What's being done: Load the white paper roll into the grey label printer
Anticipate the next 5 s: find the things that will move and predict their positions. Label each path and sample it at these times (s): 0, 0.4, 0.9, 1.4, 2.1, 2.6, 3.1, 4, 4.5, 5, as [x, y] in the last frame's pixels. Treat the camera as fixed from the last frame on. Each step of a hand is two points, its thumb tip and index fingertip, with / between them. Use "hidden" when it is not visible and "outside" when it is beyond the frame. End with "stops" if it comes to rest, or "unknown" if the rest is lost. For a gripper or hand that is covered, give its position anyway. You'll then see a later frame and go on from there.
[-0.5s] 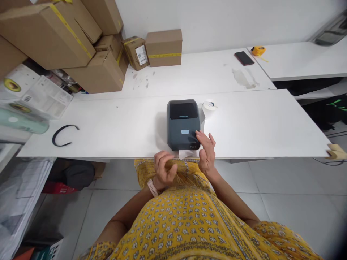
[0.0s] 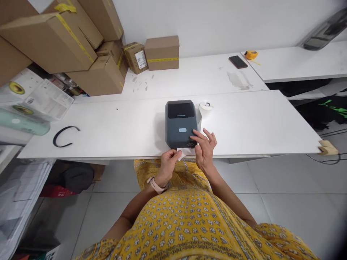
grey label printer: [181, 125] [181, 122] [182, 120] [181, 109] [181, 106] stops
large white paper roll: [205, 109] [205, 109] [205, 109] [205, 109] [205, 109] [205, 109] [205, 109] [182, 119] stops
small white paper roll: hidden hidden [180, 125] [180, 125] [180, 125] [221, 126] [212, 126] stops
left hand: [183, 150]/[178, 158] [162, 146]/[166, 150] [159, 128]/[161, 121] [174, 112]/[165, 108] [171, 114]/[165, 105] [170, 115]/[166, 107] [169, 114]/[166, 107] [170, 115]/[165, 109] [170, 115]/[167, 109] [167, 119]/[162, 117]
right hand: [198, 144]/[190, 138] [186, 135]/[181, 131] [200, 132]/[206, 110] [196, 70]/[199, 46] [177, 126]/[177, 126] [221, 129]/[217, 124] [217, 118]/[218, 105] [180, 127]/[178, 119] [175, 128]/[175, 117] [194, 53]/[187, 48]

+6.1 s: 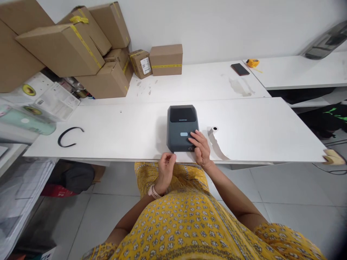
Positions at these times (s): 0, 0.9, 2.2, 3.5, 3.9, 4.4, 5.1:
grey label printer: [183, 129] [184, 128] [181, 127] [182, 111] stops
large white paper roll: [181, 125] [181, 125] [181, 125] [181, 125] [181, 125] [181, 125] [208, 110]
left hand: [175, 154]/[175, 158] [174, 148]/[165, 139] [165, 144]/[164, 135] [171, 128]/[168, 122] [171, 129]/[168, 119] [170, 130]/[167, 115] [170, 130]/[167, 115]
right hand: [196, 148]/[186, 139] [201, 147]/[197, 132] [188, 142]/[182, 136] [199, 50]/[192, 56] [181, 112]/[179, 106] [181, 132]/[174, 121] [209, 115]/[205, 103]

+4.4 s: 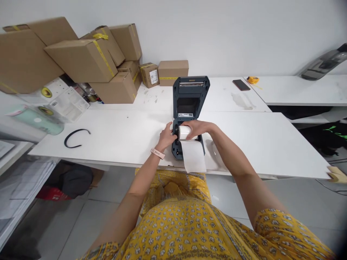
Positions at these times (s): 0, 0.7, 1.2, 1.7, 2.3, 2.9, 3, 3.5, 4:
grey label printer: [188, 119] [188, 120] [188, 120] [189, 120] [188, 120] [189, 120] [189, 120] [188, 120] [188, 135]
large white paper roll: [187, 132] [214, 120] [208, 122] stops
small white paper roll: [217, 141] [217, 141] [217, 141] [225, 132] [186, 136] stops
left hand: [175, 137]/[173, 122] [175, 137]/[172, 122] [175, 137]/[173, 123] [175, 137]/[175, 124] [179, 136]/[180, 128] [182, 154]/[190, 146] [187, 154]/[188, 153] [188, 160]/[190, 162] [184, 165]/[188, 166]
right hand: [186, 140]/[180, 128] [213, 125]/[210, 113] [219, 131]/[215, 122] [221, 134]/[215, 128] [185, 139]/[184, 135] [186, 138]/[185, 134] [185, 137]/[183, 134] [209, 74]/[198, 69] [201, 152]/[193, 142]

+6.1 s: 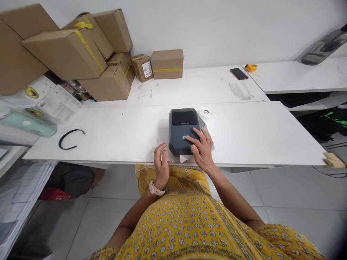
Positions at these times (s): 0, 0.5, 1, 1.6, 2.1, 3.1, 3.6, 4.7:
grey label printer: [184, 131] [186, 127] [184, 115] stops
large white paper roll: [205, 116] [205, 116] [205, 116] [205, 116] [205, 116] [205, 116] [206, 115] [182, 128]
small white paper roll: [183, 132] [183, 132] [183, 132] [183, 131] [183, 131] [217, 127] stops
left hand: [164, 151]/[166, 145] [164, 128]/[166, 123] [178, 122]/[170, 116] [178, 122]/[171, 117] [175, 123]/[169, 115] stops
right hand: [193, 145]/[186, 138] [206, 119]/[208, 97] [204, 67]/[196, 69] [184, 125]/[183, 129] [183, 134]/[181, 132] [215, 130]/[215, 124] [204, 121]/[203, 111] [179, 135]/[176, 124]

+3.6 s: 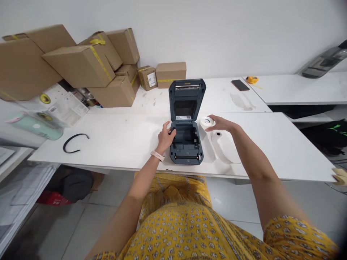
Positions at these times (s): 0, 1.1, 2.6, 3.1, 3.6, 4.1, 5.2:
grey label printer: [186, 123] [186, 122] [186, 139] stops
large white paper roll: [207, 124] [183, 135] hidden hidden hidden hidden hidden
left hand: [174, 130]/[170, 122] [174, 130]/[171, 123] [185, 168]/[185, 172] [178, 150]/[171, 142] [178, 154]/[170, 145] [187, 165]/[182, 173] [165, 149]/[168, 140]
right hand: [205, 130]/[204, 120] [180, 143]/[177, 132] [196, 151]/[205, 136] [196, 153]/[200, 140] [196, 154]/[203, 140] [199, 157]/[196, 143] [204, 153]/[203, 136]

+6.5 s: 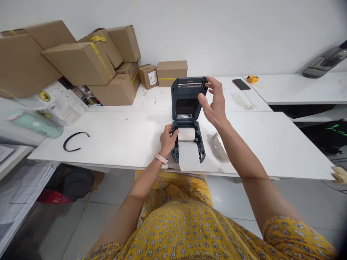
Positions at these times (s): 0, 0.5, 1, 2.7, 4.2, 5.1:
grey label printer: [188, 121] [188, 121] [187, 121] [188, 122] [188, 122] [187, 138]
large white paper roll: [187, 134] [186, 133] [192, 134] [211, 122] stops
small white paper roll: [216, 138] [216, 138] [216, 138] [190, 138] [186, 140] hidden
left hand: [177, 130]/[174, 126] [175, 130]/[172, 124] [176, 131]/[171, 123] [177, 130]/[177, 128] [189, 164]/[192, 165] [188, 165]/[185, 152]
right hand: [201, 97]/[205, 77] [183, 141]/[179, 129] [197, 142]/[184, 130] [189, 139]/[186, 133] [211, 77]/[203, 69] [202, 155]/[194, 146]

